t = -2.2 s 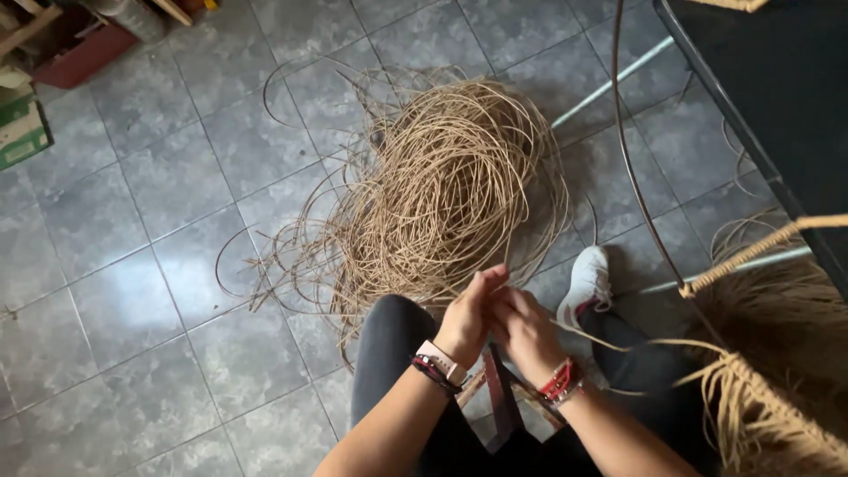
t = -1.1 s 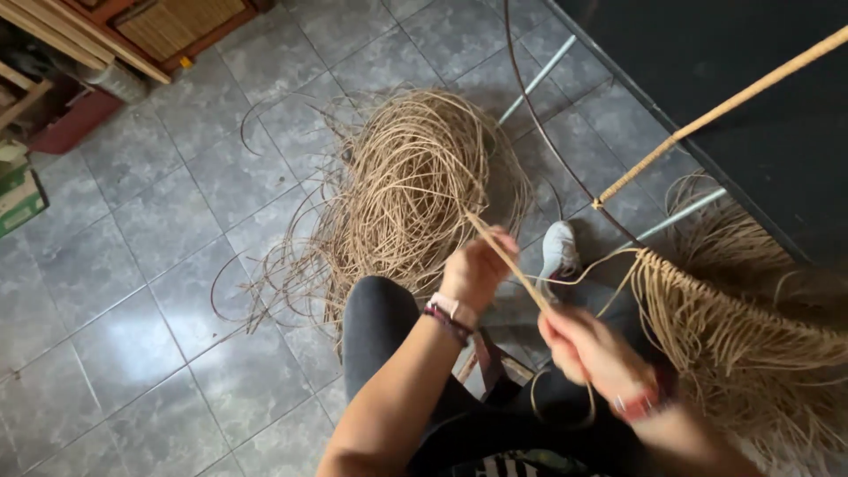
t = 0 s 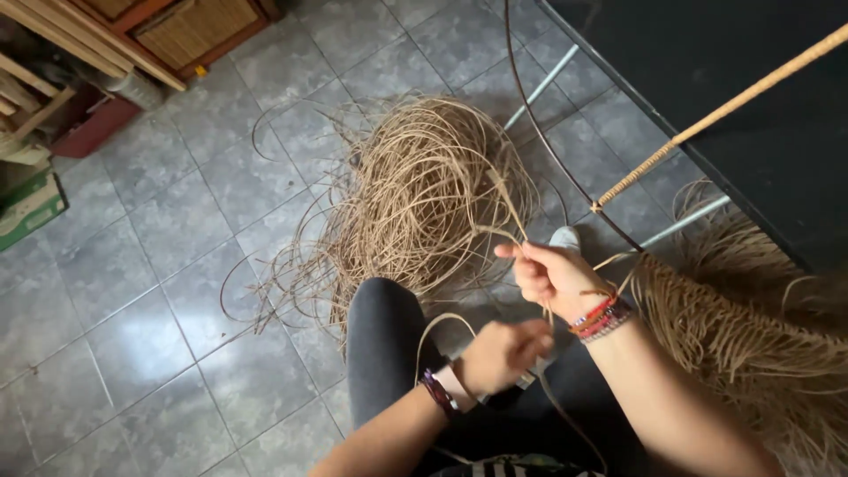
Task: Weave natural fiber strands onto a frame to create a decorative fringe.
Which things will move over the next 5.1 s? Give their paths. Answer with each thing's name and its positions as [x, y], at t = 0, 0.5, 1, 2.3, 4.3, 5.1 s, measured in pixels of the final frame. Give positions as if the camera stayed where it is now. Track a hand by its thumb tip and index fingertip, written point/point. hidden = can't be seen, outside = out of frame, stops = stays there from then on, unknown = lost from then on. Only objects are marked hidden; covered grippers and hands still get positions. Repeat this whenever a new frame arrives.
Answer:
tan fiber strand: [546, 338] [530, 392] [522, 403] [580, 346] [612, 348] [513, 362]
left hand: [549, 336]/[544, 349] [488, 272]/[499, 295] [476, 232]/[490, 248] [567, 279]/[598, 273] [493, 314]/[498, 310] [615, 394]/[629, 351]
right hand: [523, 249]/[502, 260] [541, 285]/[512, 289] [554, 310]/[532, 327] [578, 352]/[548, 361] [770, 433]/[762, 440] [637, 389]/[633, 387]

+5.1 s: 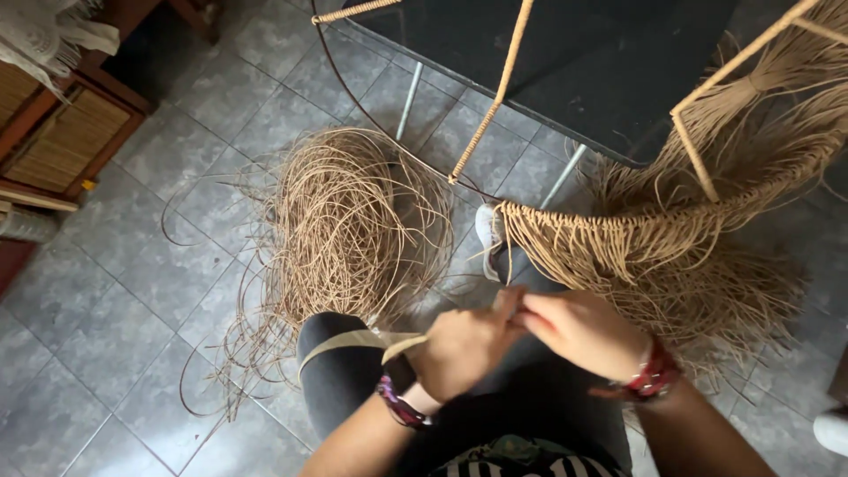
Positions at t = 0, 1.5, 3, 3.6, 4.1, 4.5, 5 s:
tan fiber strand: [421, 339] [457, 174] [406, 232] [427, 263] [496, 278] [476, 244] [453, 255]
left hand: [513, 331]/[513, 290] [468, 237]/[480, 217] [488, 237]/[479, 229] [491, 264]/[498, 257] [479, 291]/[478, 308] [494, 297]/[484, 317] [483, 275]/[491, 282]
right hand: [527, 320]/[526, 319] [517, 176]/[512, 168] [495, 239]/[496, 242] [494, 232]/[494, 233] stops

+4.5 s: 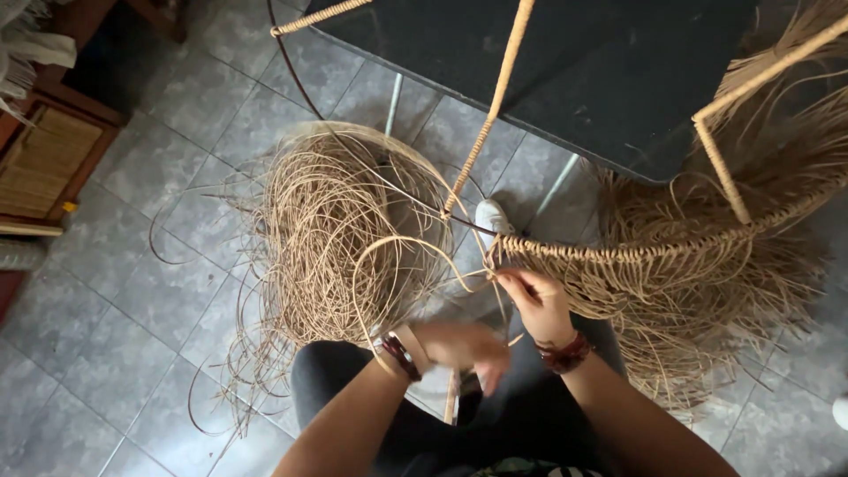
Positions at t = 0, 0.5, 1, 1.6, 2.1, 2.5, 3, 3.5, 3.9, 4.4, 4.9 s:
tan fiber strand: [477, 285] [453, 294] [463, 327] [481, 308] [480, 273] [475, 299] [479, 280] [481, 283] [502, 284] hidden hidden
left hand: [500, 346]/[490, 368] [487, 313]/[496, 320] [482, 288]/[490, 292] [494, 261]/[490, 256] [490, 188]/[497, 209] [423, 164]/[449, 198] [445, 234]/[467, 277] [505, 290]/[496, 321] [510, 323]/[540, 320] [376, 294]/[385, 289] [296, 284]/[304, 275]
right hand: [501, 274]/[495, 272] [499, 273]/[491, 271] [497, 274]/[490, 270] [511, 281]/[504, 267] [503, 280]/[489, 299] [495, 284]/[499, 317] [488, 298]/[492, 322] [497, 252]/[497, 232] [501, 234]/[500, 227] [412, 307]/[401, 298] [364, 229]/[366, 234]

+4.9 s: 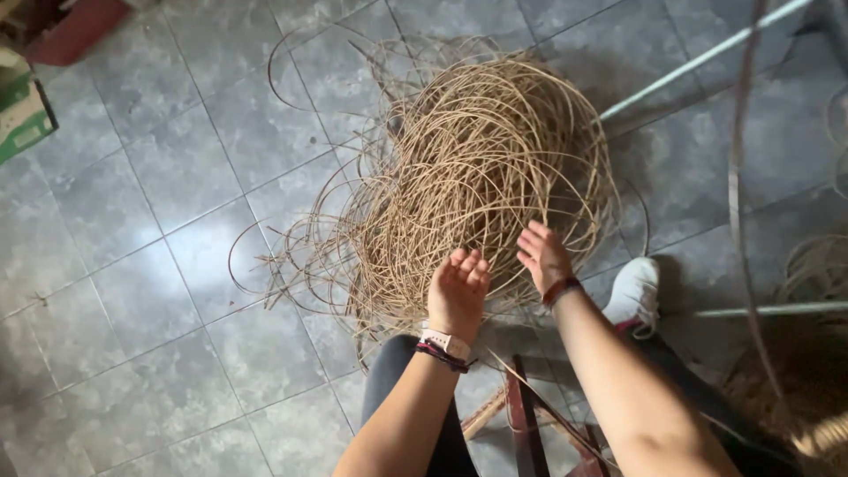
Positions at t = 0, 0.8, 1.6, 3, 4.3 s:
tan fiber strand: hidden [555, 406] outside outside outside
left hand: [449, 258]/[463, 253] [507, 306]/[520, 310] outside outside outside
right hand: [541, 226]/[531, 224] [580, 444]/[566, 438] outside outside outside

